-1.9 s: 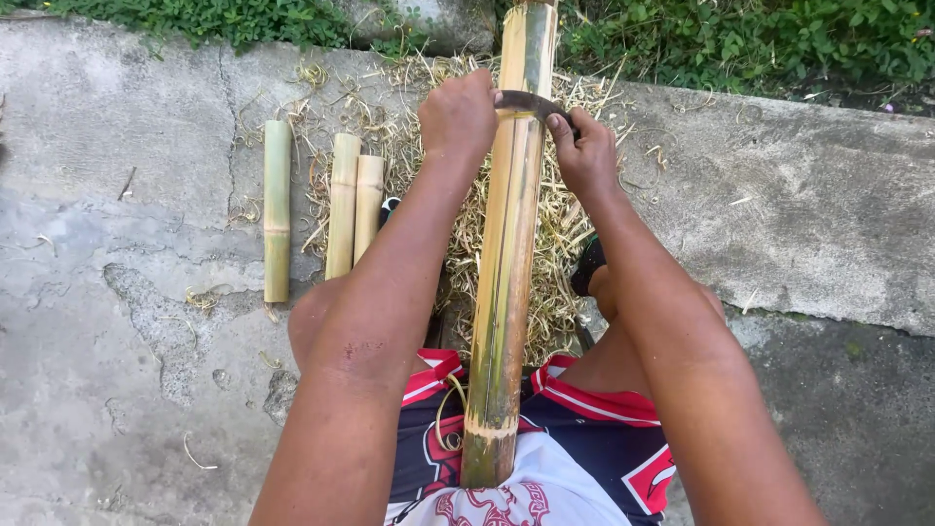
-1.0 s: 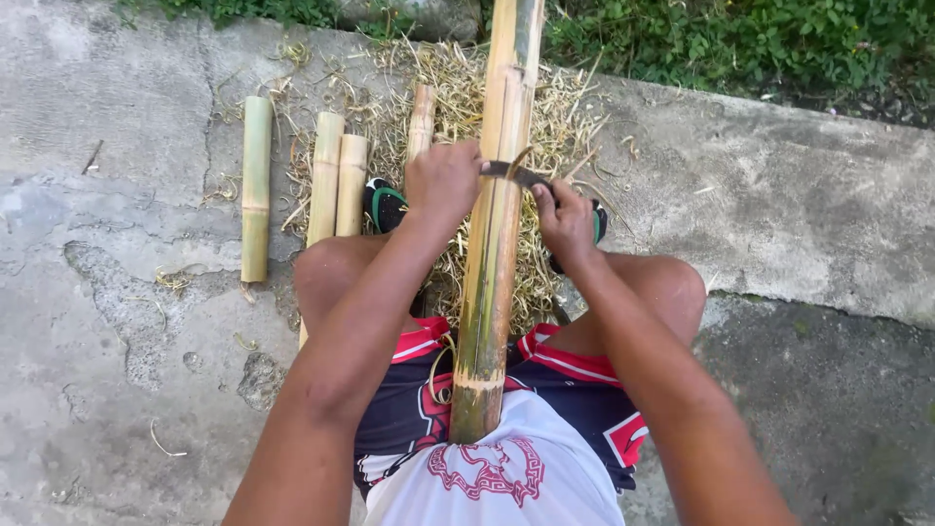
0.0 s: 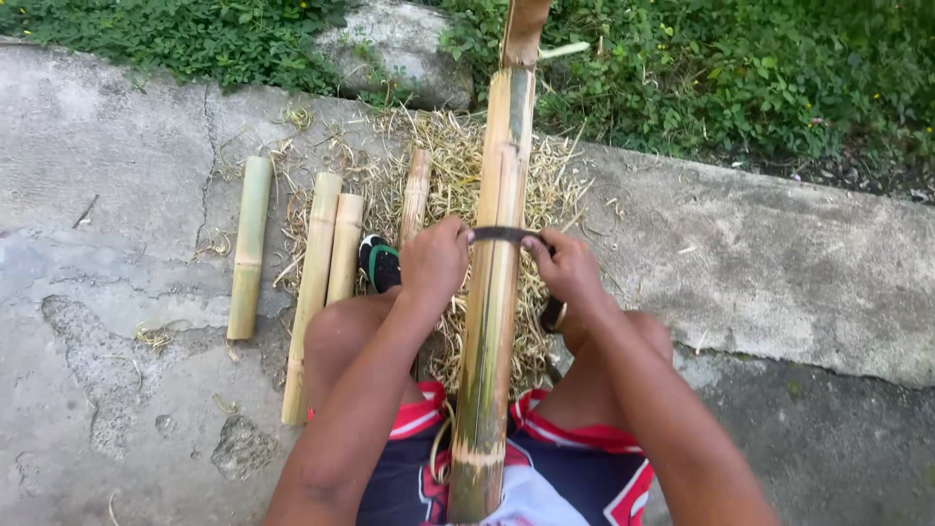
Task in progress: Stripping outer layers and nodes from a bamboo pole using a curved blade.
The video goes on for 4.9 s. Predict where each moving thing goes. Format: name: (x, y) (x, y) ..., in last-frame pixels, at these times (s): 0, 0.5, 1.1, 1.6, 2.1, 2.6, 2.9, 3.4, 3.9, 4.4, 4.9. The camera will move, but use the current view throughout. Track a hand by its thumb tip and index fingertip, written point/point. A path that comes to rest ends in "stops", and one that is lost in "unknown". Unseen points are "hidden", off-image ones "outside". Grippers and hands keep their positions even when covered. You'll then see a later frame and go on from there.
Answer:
curved sickle blade: (517, 235) (522, 84) (517, 92) (523, 126) (522, 71) (522, 94) (522, 125) (526, 92) (524, 87) (520, 131) (531, 74)
left hand: (469, 229)/(463, 236) (481, 79)/(476, 89) (480, 86)/(471, 99) (474, 124)/(471, 135) (479, 68)/(477, 80) (482, 86)/(471, 97) (478, 120)/(470, 132) (485, 76)/(481, 82) (484, 72)/(476, 80) (476, 124)/(473, 131) (497, 53)/(485, 63)
right hand: (525, 243)/(537, 256) (535, 92)/(552, 112) (531, 98)/(551, 119) (540, 142)/(551, 166) (534, 77)/(557, 94) (537, 102)/(554, 123) (536, 136)/(548, 154) (536, 101)/(542, 118) (535, 94)/(550, 115) (528, 138)/(538, 159) (543, 88)/(544, 106)

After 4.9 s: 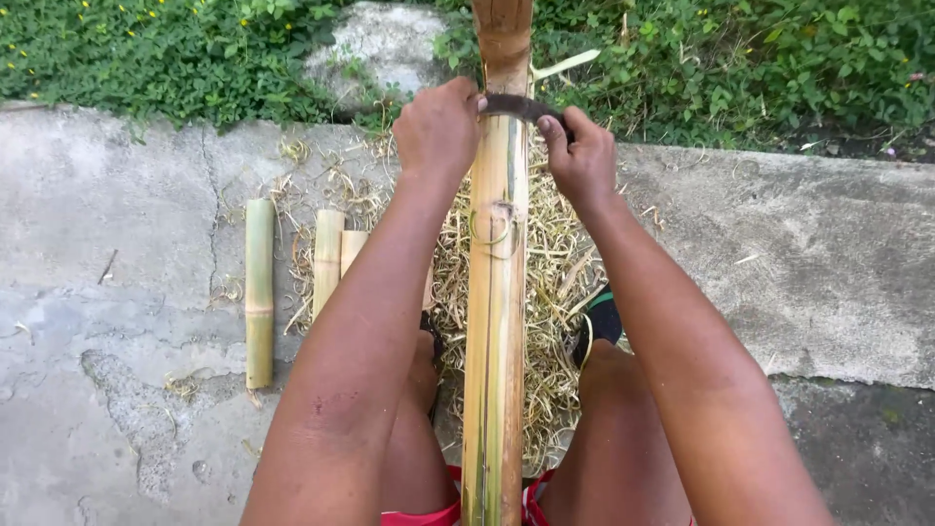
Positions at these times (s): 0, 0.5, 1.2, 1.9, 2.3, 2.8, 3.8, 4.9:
curved sickle blade: (527, 108) (525, 138) (519, 160) (523, 165) (529, 140) (533, 91) (527, 185) (616, 156)
left hand: (479, 93)/(468, 104) (474, 126)/(460, 149) (464, 152)/(459, 155) (462, 160)/(455, 176) (467, 136)/(465, 144) (479, 75)/(477, 77) (472, 180)/(465, 183) (513, 211)/(497, 181)
right hand: (545, 121)/(549, 138) (543, 151)/(555, 171) (531, 168)/(540, 188) (537, 166)/(554, 187) (543, 157)/(551, 183) (543, 102)/(553, 126) (535, 195)/(543, 216) (622, 196)/(592, 215)

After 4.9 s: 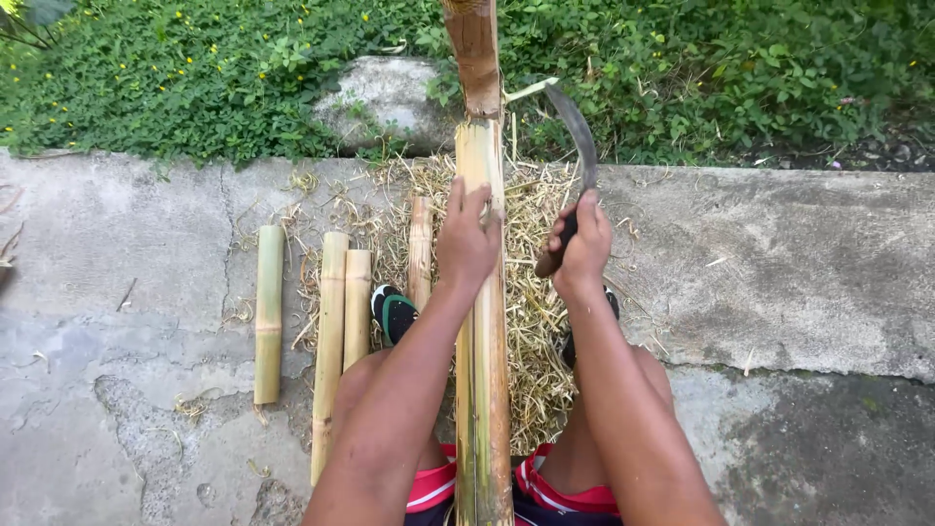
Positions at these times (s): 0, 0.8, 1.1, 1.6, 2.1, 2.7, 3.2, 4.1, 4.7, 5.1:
curved sickle blade: (586, 161) (587, 163) (556, 196) (519, 141) (520, 150) (518, 206) (506, 131) (519, 203) (510, 176) (506, 149)
left hand: (498, 212)/(484, 187) (489, 291)/(480, 265) (505, 276)/(444, 242) (472, 136)/(473, 143) (480, 135)/(470, 144) (474, 208)/(462, 218) (466, 126)/(458, 137) (462, 192)/(455, 189) (451, 150)/(458, 159) (448, 124)/(460, 138)
right hand: (594, 196)/(570, 214) (591, 191)/(578, 204) (582, 210)/(574, 236) (538, 155)/(547, 175) (535, 157)/(550, 179) (531, 213)/(543, 230) (521, 136)/(542, 146) (538, 232)/(549, 227) (545, 177)/(539, 171) (540, 142)/(534, 141)

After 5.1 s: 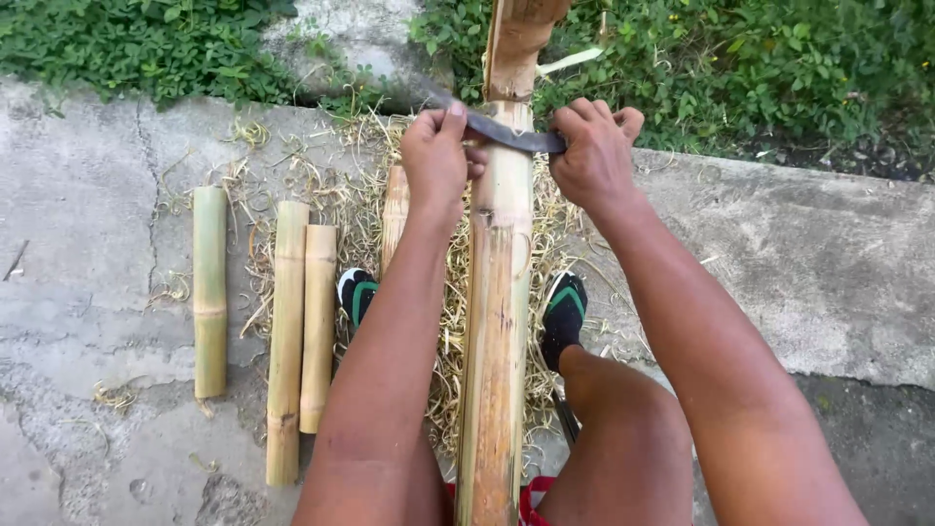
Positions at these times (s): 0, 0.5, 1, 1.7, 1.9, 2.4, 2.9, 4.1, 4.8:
curved sickle blade: (520, 140) (525, 168) (522, 129) (527, 123) (525, 135) (529, 114) (538, 138) (532, 137) (544, 88)
left hand: (455, 103)/(469, 121) (469, 146)/(481, 156) (460, 100)/(477, 119) (462, 82)/(480, 103) (465, 100)/(481, 116) (463, 81)/(482, 97) (557, 235)/(511, 199) (472, 101)/(493, 124) (561, 204)/(481, 169)
right hand: (558, 134)/(552, 133) (574, 164)/(565, 161) (568, 119)/(560, 120) (583, 118)/(572, 113) (579, 128)/(570, 118) (585, 108)/(573, 100) (577, 165)/(569, 147) (582, 137)/(569, 144) (590, 115)/(581, 110)

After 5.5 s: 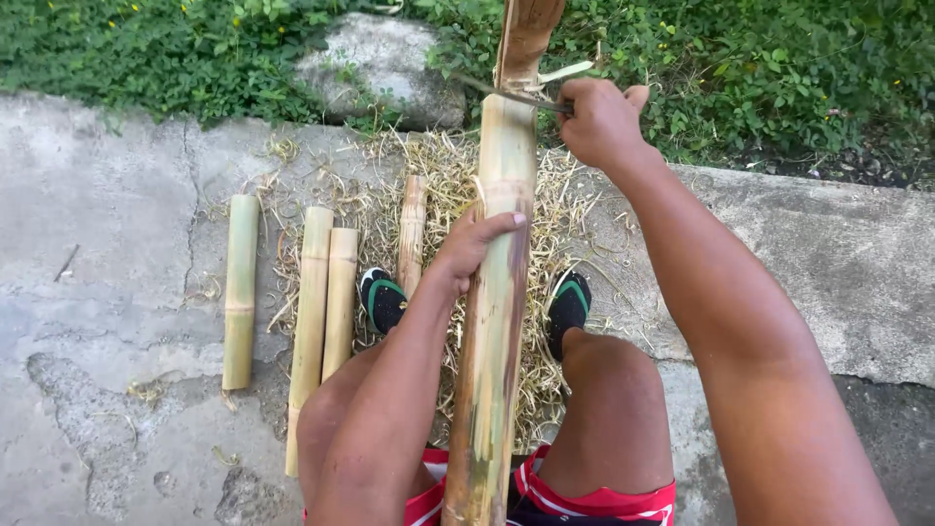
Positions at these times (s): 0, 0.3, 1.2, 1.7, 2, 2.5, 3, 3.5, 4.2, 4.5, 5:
curved sickle blade: (529, 99) (549, 125) (524, 93) (526, 112) (525, 132) (530, 147) (535, 142) (528, 151) (544, 92) (534, 131) (532, 133)
left hand: (523, 220)/(509, 207) (525, 219)/(524, 218) (448, 63)/(464, 90) (451, 82)/(468, 100) (453, 98)/(466, 118) (459, 110)/(471, 127) (463, 103)/(473, 123) (458, 97)/(464, 122) (477, 39)/(485, 65) (465, 72)/(474, 99) (455, 73)/(462, 99)
right hand: (573, 121)/(563, 125) (578, 165)/(573, 160) (576, 80)/(569, 86) (575, 99)/(573, 106) (579, 118)/(571, 132) (582, 131)/(578, 148) (582, 128)/(575, 132) (572, 136)/(565, 144) (586, 89)/(576, 85) (578, 129)/(568, 135) (575, 133)/(566, 131)

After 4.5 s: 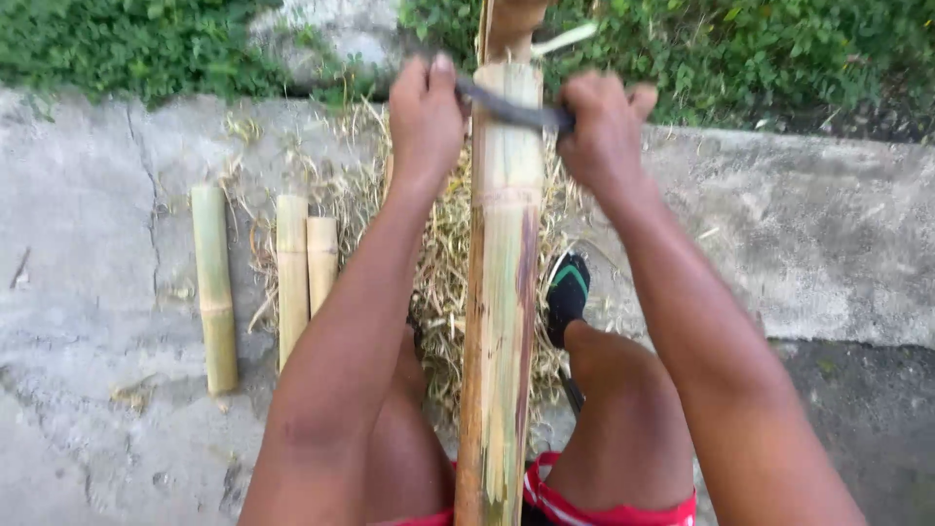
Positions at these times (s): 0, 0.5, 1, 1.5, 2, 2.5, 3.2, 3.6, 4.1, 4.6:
curved sickle blade: (526, 117) (525, 122) (524, 148) (528, 97) (507, 223) (505, 138) (507, 362) (531, 112) (525, 157) (537, 95)
left hand: (444, 50)/(455, 82) (432, 53)/(443, 85) (437, 100)/(453, 122) (474, 71)/(456, 91) (458, 206)/(439, 220) (461, 128)/(447, 136) (463, 382)/(448, 375) (491, 99)/(472, 102) (478, 135)/(467, 146) (468, 86)/(465, 99)
right hand: (575, 111)/(563, 118) (573, 118)/(562, 117) (582, 134)/(576, 135) (550, 123)/(562, 140) (535, 228)/(549, 250) (529, 149)/(543, 177) (526, 355)/(549, 367) (550, 121)/(564, 151) (542, 164)/(549, 185) (555, 112)/(562, 144)

